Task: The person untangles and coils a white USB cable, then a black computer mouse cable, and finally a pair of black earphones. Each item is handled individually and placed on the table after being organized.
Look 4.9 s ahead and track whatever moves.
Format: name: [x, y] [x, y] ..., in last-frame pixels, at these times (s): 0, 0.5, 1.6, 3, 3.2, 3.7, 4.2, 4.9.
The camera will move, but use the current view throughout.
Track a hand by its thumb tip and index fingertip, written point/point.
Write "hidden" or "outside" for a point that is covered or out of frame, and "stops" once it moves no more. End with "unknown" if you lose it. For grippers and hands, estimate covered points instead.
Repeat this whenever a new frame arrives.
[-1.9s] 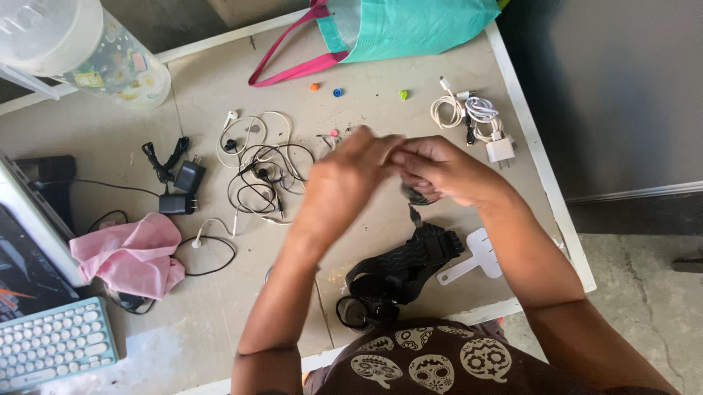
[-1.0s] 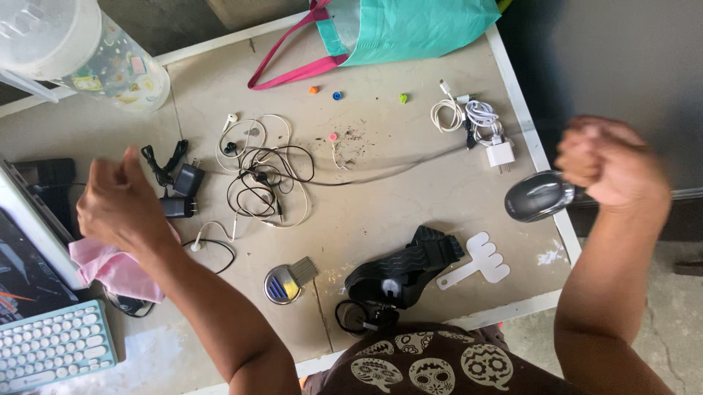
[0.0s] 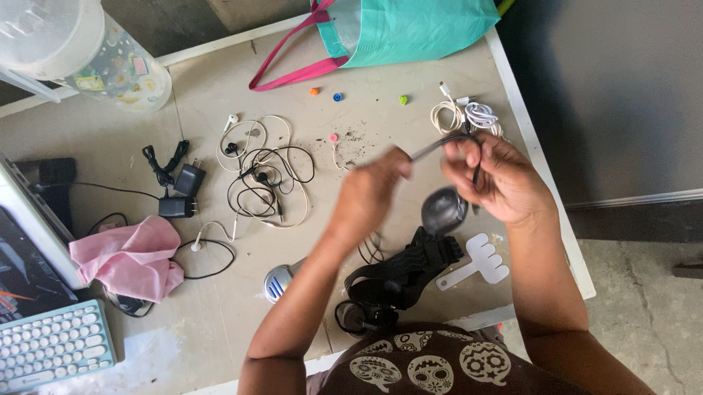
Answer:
black wired computer mouse: [444, 211] [415, 184] [422, 189] [418, 190] [437, 161] [415, 222] [398, 231] [436, 178]
left hand: [406, 163]/[408, 166] [437, 199]/[434, 185] [415, 187]/[405, 172] [435, 204]/[421, 214] [455, 228]/[438, 206] [415, 191]/[427, 155] [407, 170]/[407, 166] [427, 198]/[425, 181]
right hand: [487, 150]/[475, 164] [459, 135]/[442, 144] [460, 138]/[446, 158] [482, 128]/[449, 154] [471, 137]/[435, 165] [439, 162]/[397, 181] [420, 194]/[406, 219] [474, 123]/[462, 148]

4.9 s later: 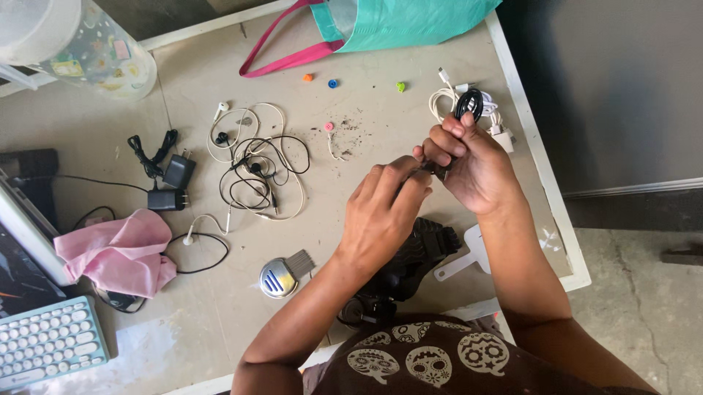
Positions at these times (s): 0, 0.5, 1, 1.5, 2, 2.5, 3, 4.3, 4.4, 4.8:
black wired computer mouse: [435, 170] [425, 158] [416, 236] [418, 214] [400, 216] [403, 205] [402, 219] [419, 151] [419, 153] [417, 236]
left hand: [426, 191]/[425, 174] [428, 186]/[426, 175] [416, 173]/[411, 162] [426, 202]/[424, 189] [401, 174]/[410, 153] [414, 173]/[386, 164] [402, 178]/[389, 157] [433, 237]/[429, 224] [438, 240]/[431, 228] [427, 185]/[414, 172]
right hand: [474, 114]/[461, 140] [439, 153]/[411, 172] [429, 174]/[395, 175] [438, 154]/[413, 163] [404, 191]/[401, 198] [394, 212]/[400, 222] [422, 157]/[414, 175] [418, 156]/[415, 173] [413, 157]/[408, 173] [436, 153]/[400, 175]

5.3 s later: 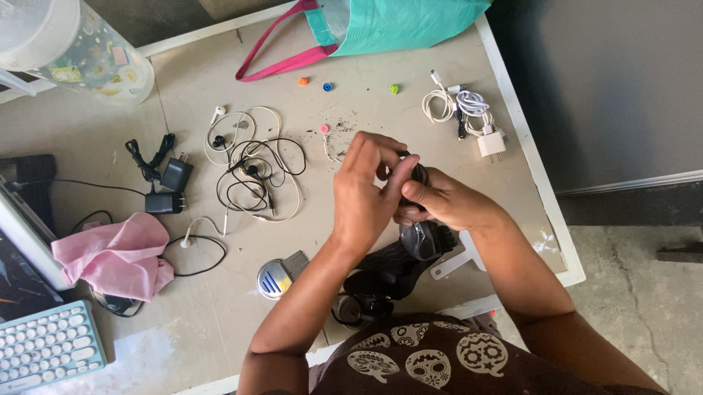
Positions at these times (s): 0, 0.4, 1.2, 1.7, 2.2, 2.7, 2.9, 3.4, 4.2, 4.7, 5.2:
black wired computer mouse: [422, 238] [426, 231] [432, 224] [428, 223] [478, 203] [470, 216] [480, 211] [413, 216] [451, 222] [444, 225] [436, 206]
left hand: [416, 159]/[395, 160] [401, 220]/[390, 205] [396, 192]/[404, 144] [398, 184]/[399, 174] [301, 174]/[303, 166] [190, 115]/[193, 125] [163, 111]/[176, 126] [254, 103]/[264, 117] [176, 71]/[204, 91] [411, 189]/[417, 135] [402, 190]/[428, 177]
right hand: [412, 187]/[403, 207] [450, 153]/[406, 174] [414, 182]/[405, 195] [416, 197]/[401, 210] [487, 200]/[487, 220] [488, 189]/[484, 213] [484, 150]/[486, 169] [391, 169]/[388, 188] [407, 194]/[410, 216] [413, 169]/[426, 197] [445, 147]/[400, 172]

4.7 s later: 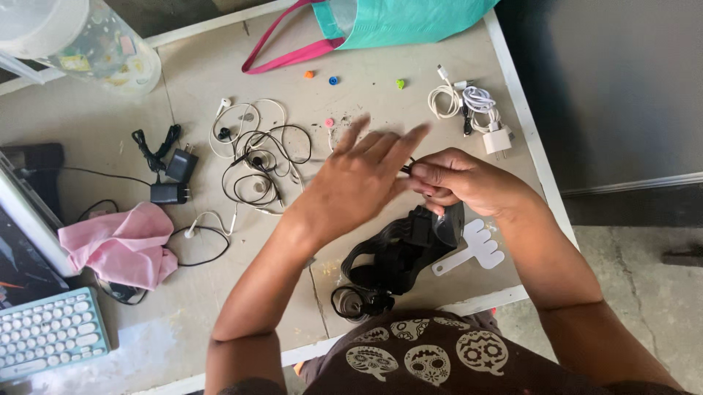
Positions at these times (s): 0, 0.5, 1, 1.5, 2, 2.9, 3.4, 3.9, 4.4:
black wired computer mouse: [447, 223] [440, 203] [438, 216] [417, 227] [421, 222] [434, 235] [458, 237] [468, 242] [427, 211]
left hand: [415, 186]/[421, 132] [405, 187]/[431, 174] [397, 125]/[382, 140] [383, 78]/[377, 106] [389, 75]/[369, 88] [388, 147]/[408, 99] [385, 194]/[391, 153] [390, 186]/[387, 176] [402, 192]/[395, 183]
right hand: [417, 167]/[429, 194] [450, 145]/[404, 169] [420, 169]/[424, 190] [396, 160]/[393, 190] [396, 163]/[390, 196] [427, 154]/[422, 187] [424, 169]/[437, 201] [423, 180]/[436, 209] [419, 196]/[416, 219]

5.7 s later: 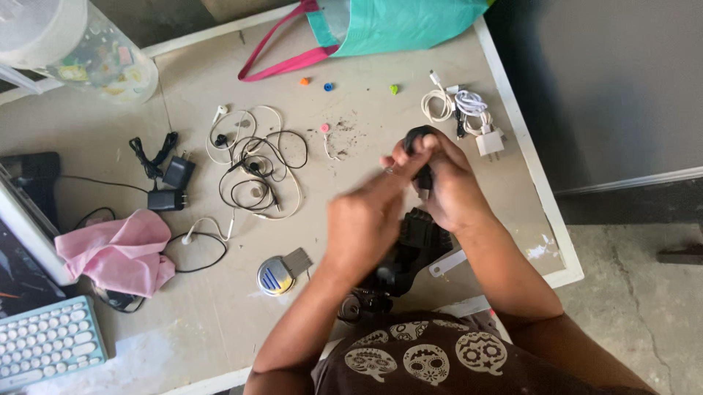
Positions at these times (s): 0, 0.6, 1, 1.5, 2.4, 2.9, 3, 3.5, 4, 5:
black wired computer mouse: [418, 181] [403, 199] [403, 188] [403, 222] [418, 196] [435, 208] [434, 208] [441, 219] [450, 222] [439, 149]
white twist tie: [327, 147] [327, 147] [327, 147] [327, 147] [327, 147] [336, 150] [337, 152] [357, 168] [409, 211] [411, 206]
left hand: [399, 182]/[413, 148] [398, 166]/[401, 142] [396, 172]/[395, 163] [418, 189]/[440, 189] [330, 140]/[318, 139] [319, 142]/[311, 141] [323, 151]/[316, 143] [331, 139]/[330, 132] [392, 179]/[409, 171] [390, 194]/[397, 198]
right hand: [429, 136]/[417, 151] [408, 166]/[387, 165] [403, 188]/[393, 195] [424, 198]/[408, 200] [428, 164]/[424, 180] [429, 163]/[426, 180] [429, 163]/[426, 181] [417, 171]/[418, 187] [406, 192]/[424, 211] [396, 204]/[409, 193]

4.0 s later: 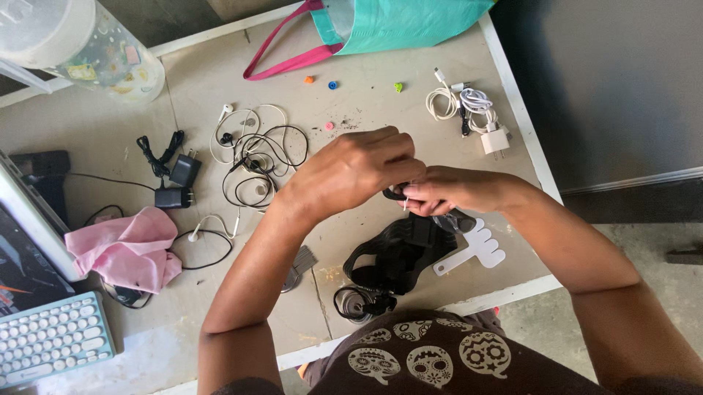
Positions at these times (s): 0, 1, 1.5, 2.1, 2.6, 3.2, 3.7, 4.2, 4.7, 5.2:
black wired computer mouse: [453, 219] [442, 146] [403, 213] [421, 211] [424, 216] [415, 231] [414, 220] [434, 201] [444, 139] [442, 212]
white twist tie: [405, 203] [410, 200] [419, 171] [434, 173] [445, 174] hidden hidden hidden hidden hidden
left hand: [394, 175]/[411, 168] [392, 191]/[399, 195] [402, 181]/[404, 165] [418, 190]/[418, 181] [427, 176]/[426, 161] [414, 199]/[424, 175] [418, 184]/[423, 163] [420, 209]/[432, 193] [424, 188]/[420, 183] [420, 207]/[432, 195]
right hand: [408, 190]/[426, 208] [398, 201]/[411, 191] [424, 168]/[418, 183] [454, 148]/[442, 170] [452, 170]/[443, 194] [439, 162]/[427, 169] [434, 160]/[416, 166] [435, 174]/[433, 185] [416, 213]/[427, 196] [456, 186]/[411, 196]

